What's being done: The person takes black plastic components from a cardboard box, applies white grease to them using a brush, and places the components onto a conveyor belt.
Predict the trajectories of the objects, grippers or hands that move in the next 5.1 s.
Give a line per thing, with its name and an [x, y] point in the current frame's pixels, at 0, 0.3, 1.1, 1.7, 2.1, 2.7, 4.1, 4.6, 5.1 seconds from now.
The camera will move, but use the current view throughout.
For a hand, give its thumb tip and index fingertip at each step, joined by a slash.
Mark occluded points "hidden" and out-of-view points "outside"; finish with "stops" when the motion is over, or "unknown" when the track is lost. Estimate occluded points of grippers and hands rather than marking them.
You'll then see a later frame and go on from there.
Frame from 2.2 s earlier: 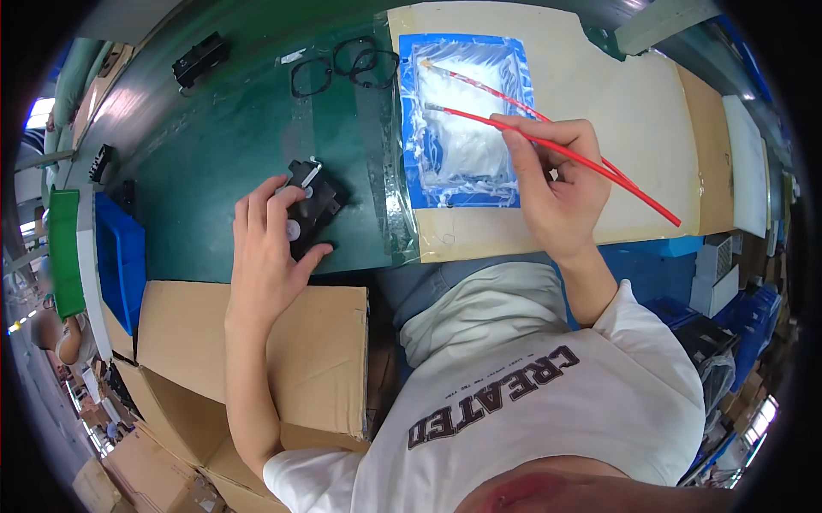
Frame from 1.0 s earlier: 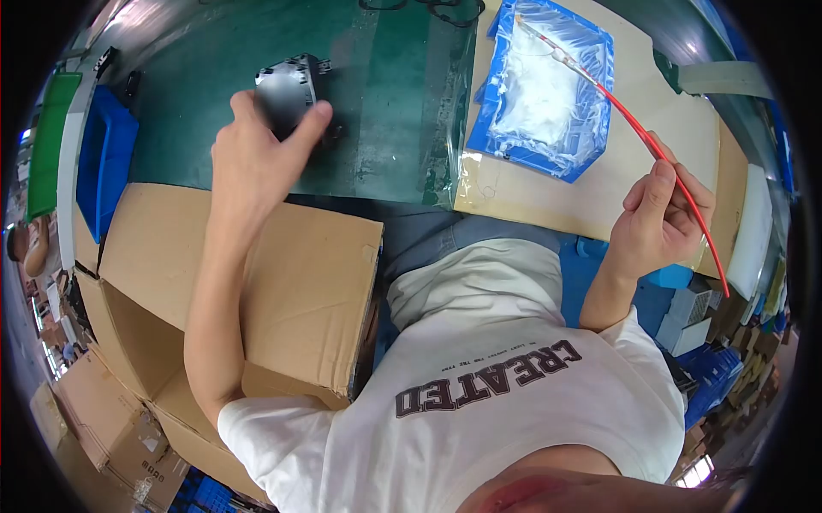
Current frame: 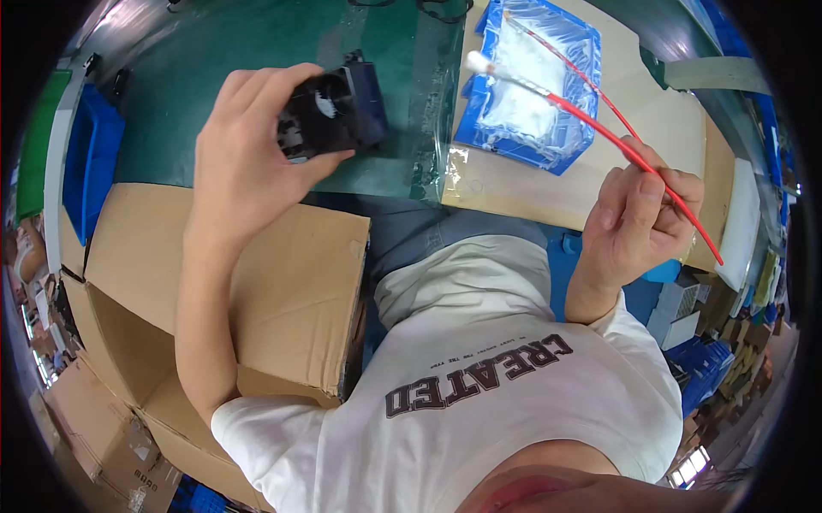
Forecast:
red-handled brush: [623, 146] [565, 164] [521, 193] [511, 226] [569, 175] [638, 178] [640, 153] [644, 159] [641, 169]
black plastic housing: [330, 113] [347, 122] [344, 123] [355, 129] [353, 125] [280, 27] outside stops
black plastic housing: hidden hidden hidden hidden hidden hidden [340, 368] [335, 384] [178, 382]
left hand: [318, 148]/[316, 74] [324, 151]/[333, 82] [311, 153]/[342, 85] [311, 155]/[356, 91] [312, 154]/[355, 89] [289, 55]/[254, 18] [317, 364]/[310, 364] [328, 373]/[317, 370] [169, 384]/[152, 374]
right hand: [651, 179]/[665, 172] [601, 190]/[629, 181] [503, 200]/[531, 188] [477, 210]/[488, 196] [540, 167]/[562, 162] [646, 203]/[667, 202] [642, 169]/[660, 178] [645, 171]/[668, 176] [617, 150]/[640, 153]

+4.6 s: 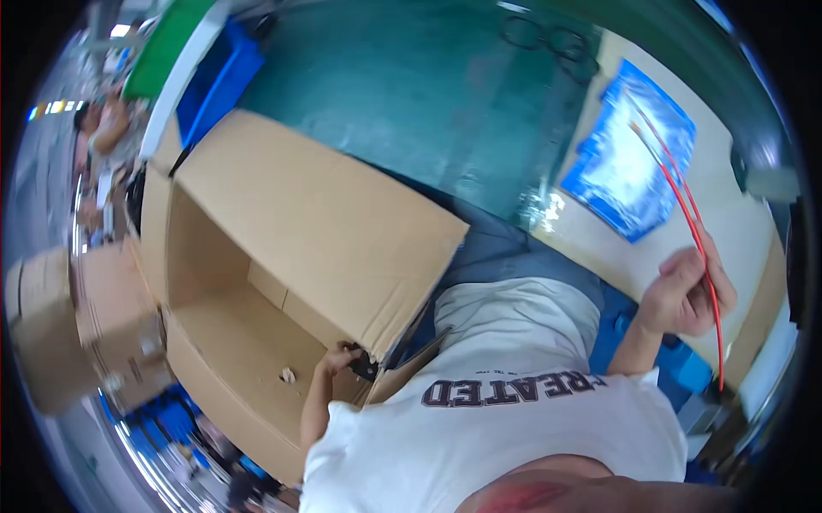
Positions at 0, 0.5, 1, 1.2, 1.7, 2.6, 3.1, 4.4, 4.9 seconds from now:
red-handled brush: [700, 244] [697, 253] [687, 253] [684, 245] [690, 237] [702, 237] [708, 245] [609, 238] [591, 259]
black plastic housing: [363, 366] [232, 295] [454, 143] [459, 143] [480, 154] [483, 167] stops
left hand: [363, 353]/[353, 346] [224, 293]/[210, 278] [441, 125]/[438, 101] [455, 123]/[442, 114] [479, 142]/[456, 124] [453, 176]/[486, 131] [454, 176]/[498, 128] [446, 180]/[500, 137] [447, 181]/[504, 142]
right hand: [698, 254]/[715, 263] [682, 232]/[699, 239] [671, 213]/[681, 217] [665, 205]/[674, 206] [666, 202]/[676, 201] [705, 255]/[712, 262] [710, 260]/[718, 265] [611, 248]/[637, 246] [572, 261]/[582, 255]

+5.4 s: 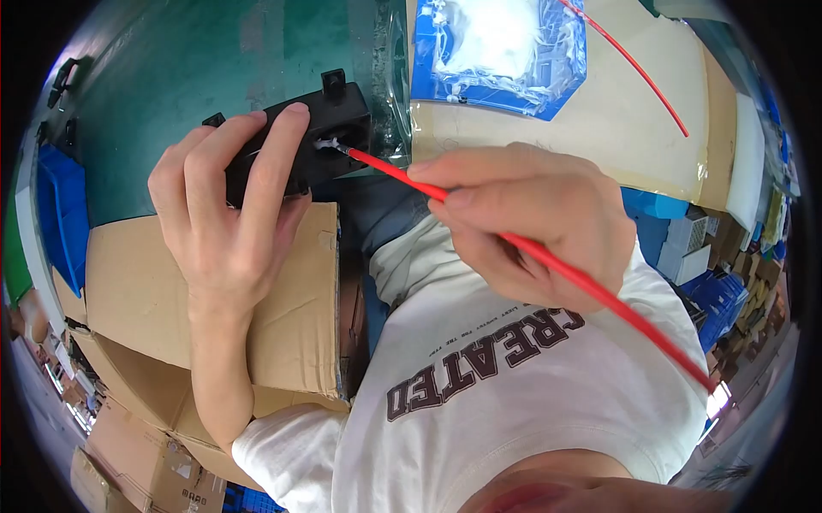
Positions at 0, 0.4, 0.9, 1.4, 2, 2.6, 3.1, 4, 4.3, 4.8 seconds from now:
red-handled brush: [495, 228] [564, 155] [610, 116] [647, 136] [659, 126] [672, 114] [667, 108] [633, 94] [621, 81] [625, 71]
black plastic housing: [298, 147] [301, 147] [296, 135] outside hidden hidden hidden hidden hidden hidden
black plastic housing: hidden hidden hidden hidden [345, 350] [343, 346] [185, 436] [262, 88] [272, 98] [280, 104]
left hand: [266, 188]/[296, 115] [263, 189]/[297, 118] [275, 179]/[276, 93] unknown
right hand: [450, 200]/[457, 207] [472, 160]/[487, 137] [675, 156]/[693, 137] [631, 129]/[660, 136] unknown

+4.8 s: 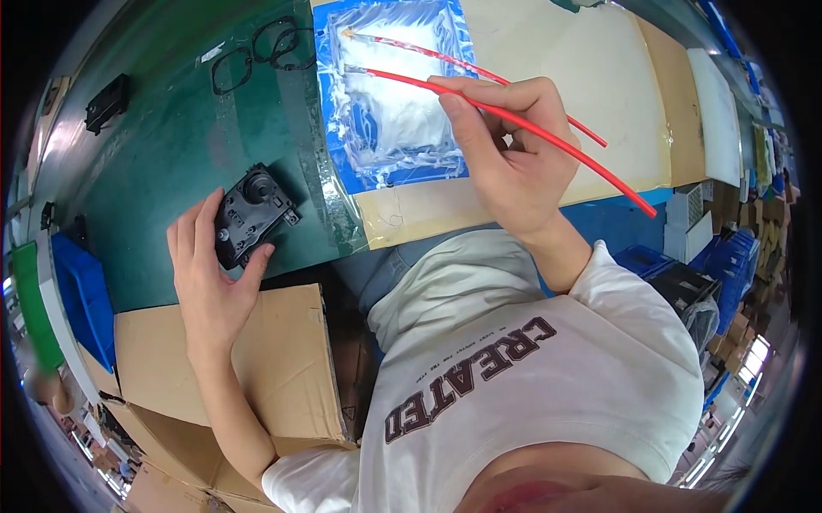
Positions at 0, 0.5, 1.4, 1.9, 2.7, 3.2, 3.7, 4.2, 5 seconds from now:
red-handled brush: [511, 118] [535, 115] [557, 130] [545, 124] [423, 198] [424, 209] [415, 266] [434, 284] [462, 212]
black plastic housing: [253, 214] [251, 218] [245, 239] [255, 247] [258, 254] [264, 250] [268, 247] stops
left hand: [256, 250]/[221, 190] [254, 251]/[220, 191] [241, 265]/[212, 219] [254, 266]/[220, 223] [250, 280]/[218, 240] [252, 284]/[226, 243] [254, 284]/[233, 244] [259, 282]/[251, 244] [259, 280]/[247, 241]
right hand: [452, 104]/[473, 99] [510, 114]/[533, 108] [580, 148]/[589, 142] [594, 161]/[604, 146] [468, 201]/[486, 176] [446, 214]/[474, 190] [415, 268]/[423, 268] [398, 271]/[383, 270] [505, 215]/[531, 184]

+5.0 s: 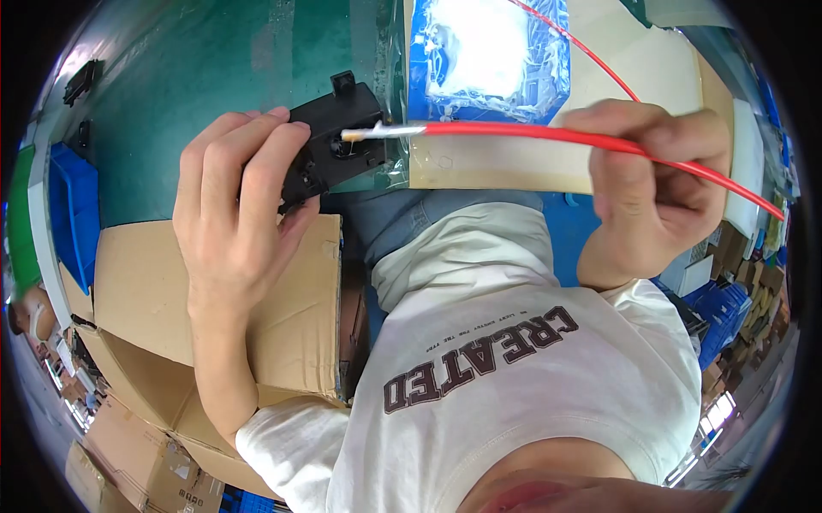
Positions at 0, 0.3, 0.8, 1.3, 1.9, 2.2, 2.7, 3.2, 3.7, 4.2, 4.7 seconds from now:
red-handled brush: [584, 139] [646, 121] [639, 168] [636, 144] [629, 105] [624, 112] [653, 117] [653, 139] [613, 112] [615, 112] [632, 101]
black plastic housing: [321, 144] [271, 114] outside hidden hidden hidden hidden hidden hidden hidden hidden
black plastic housing: hidden hidden hidden [335, 357] [335, 357] [339, 351] [254, 436] [196, 131] [298, 113] [313, 124] [304, 131]
left hand: [284, 189]/[299, 124] [271, 144]/[242, 79] unknown
right hand: [629, 151]/[653, 132] [675, 158]/[695, 154] [645, 184]/[668, 190] unknown

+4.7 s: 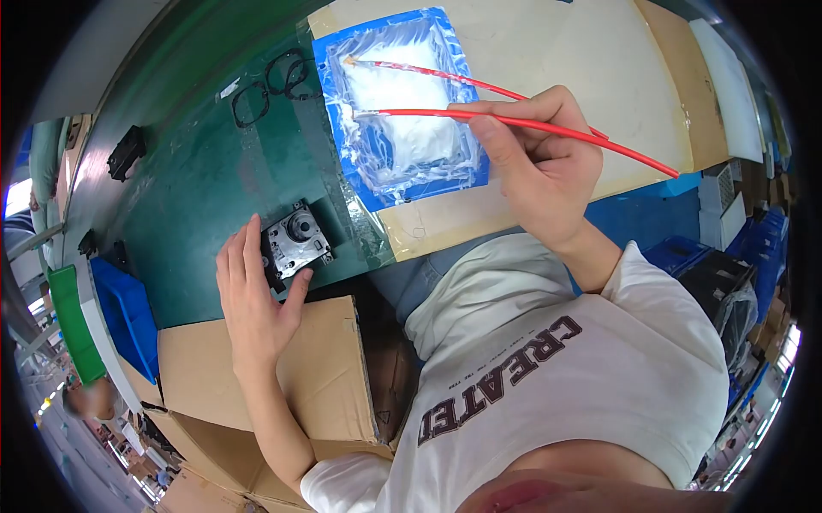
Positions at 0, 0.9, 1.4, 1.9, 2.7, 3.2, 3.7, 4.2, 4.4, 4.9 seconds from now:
red-handled brush: [533, 124] [457, 193] [420, 227] [408, 244] [423, 309] [442, 278] [427, 262] [501, 113] [554, 96] [566, 179]
black plastic housing: [294, 245] [283, 279] [282, 278] [284, 278] [296, 275] [300, 279] [296, 283] [282, 271] [248, 235] [180, 79]
left hand: [296, 273]/[257, 216] [286, 298]/[245, 271] [284, 297]/[245, 271] [283, 300]/[248, 274] [289, 302]/[267, 278] [290, 305]/[273, 280] [287, 306]/[268, 282] [288, 286]/[248, 255] [258, 255]/[217, 219] [179, 90]/[149, 77]
right hand: [478, 126]/[494, 115] [518, 197]/[524, 177] [455, 224]/[471, 201] [420, 250]/[430, 227] [404, 292]/[388, 304] [391, 273]/[384, 280] [416, 255]/[433, 247] [558, 124]/[565, 105] [597, 112]/[608, 104] [549, 180]/[579, 174]

